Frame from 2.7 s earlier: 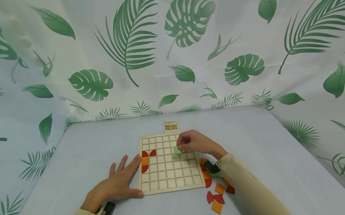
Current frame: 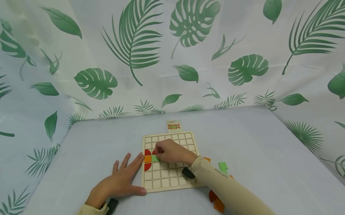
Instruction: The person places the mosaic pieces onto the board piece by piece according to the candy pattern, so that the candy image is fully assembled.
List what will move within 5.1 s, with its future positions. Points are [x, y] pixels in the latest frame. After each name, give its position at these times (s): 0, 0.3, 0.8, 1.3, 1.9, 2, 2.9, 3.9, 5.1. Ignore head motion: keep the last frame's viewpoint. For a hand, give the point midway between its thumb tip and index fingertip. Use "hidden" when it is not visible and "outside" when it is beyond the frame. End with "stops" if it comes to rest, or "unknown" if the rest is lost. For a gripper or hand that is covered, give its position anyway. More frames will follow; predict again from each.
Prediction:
red quarter-circle tile: [233, 189] [233, 189] [233, 189] [233, 189] [233, 189] [233, 189] [233, 187] [208, 165] [174, 159]
right hand: [163, 155] [165, 154] [185, 152] [207, 157] [231, 174] [235, 181] [235, 188] [213, 165] [181, 158]

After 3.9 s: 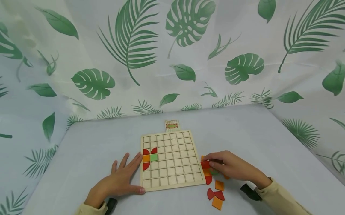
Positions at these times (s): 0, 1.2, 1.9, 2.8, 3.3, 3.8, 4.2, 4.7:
red quarter-circle tile: [205, 164] [172, 158] [162, 157] [153, 162] [153, 164] stops
right hand: [210, 163] [179, 157] [167, 159] [161, 162] [160, 165] [161, 166] [164, 162] [182, 151]

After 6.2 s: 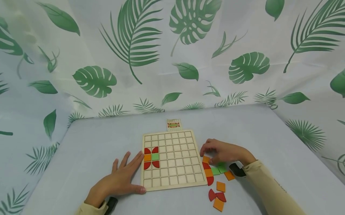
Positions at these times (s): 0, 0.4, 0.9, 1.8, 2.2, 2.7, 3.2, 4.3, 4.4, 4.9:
orange square tile: [206, 160] [208, 159] [209, 160] [201, 148] [197, 147] [188, 144] [176, 141] [163, 147] stops
right hand: [211, 159] [212, 159] [212, 157] [206, 146] [202, 144] [194, 141] [183, 138] [170, 144] stops

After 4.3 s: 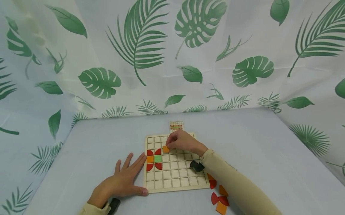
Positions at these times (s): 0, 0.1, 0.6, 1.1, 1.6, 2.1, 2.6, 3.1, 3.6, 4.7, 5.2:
green square tile: [225, 165] [225, 165] [225, 165] [225, 165] [225, 165] [225, 165] [225, 165] [225, 165] [225, 165] [221, 159] [206, 155]
right hand: [173, 146] [173, 147] [172, 148] [172, 149] [177, 143] [200, 148] [219, 156] [228, 163] [229, 165] [226, 157] [212, 152]

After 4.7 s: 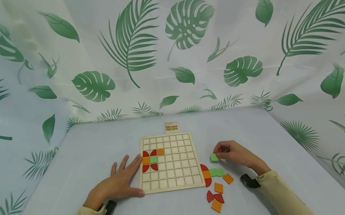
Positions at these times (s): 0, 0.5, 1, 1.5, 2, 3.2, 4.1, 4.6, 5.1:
green square tile: [214, 157] [200, 153] [182, 155] [172, 155] [167, 157] [161, 159] stops
right hand: [220, 155] [206, 151] [188, 152] [179, 152] [173, 153] [167, 156] [167, 158] [171, 157] [179, 155]

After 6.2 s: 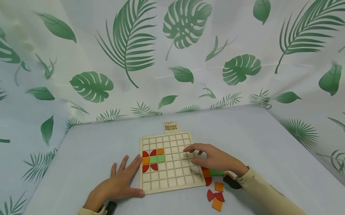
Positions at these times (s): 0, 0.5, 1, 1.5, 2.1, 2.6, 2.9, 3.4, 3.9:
orange square tile: [228, 176] [228, 176] [228, 176] [228, 177] [230, 177] [224, 171] [217, 169] [205, 164] [196, 159]
right hand: [193, 156] [218, 162] [231, 172] [233, 176] [236, 174] [230, 167] [223, 165] [212, 160] [203, 156]

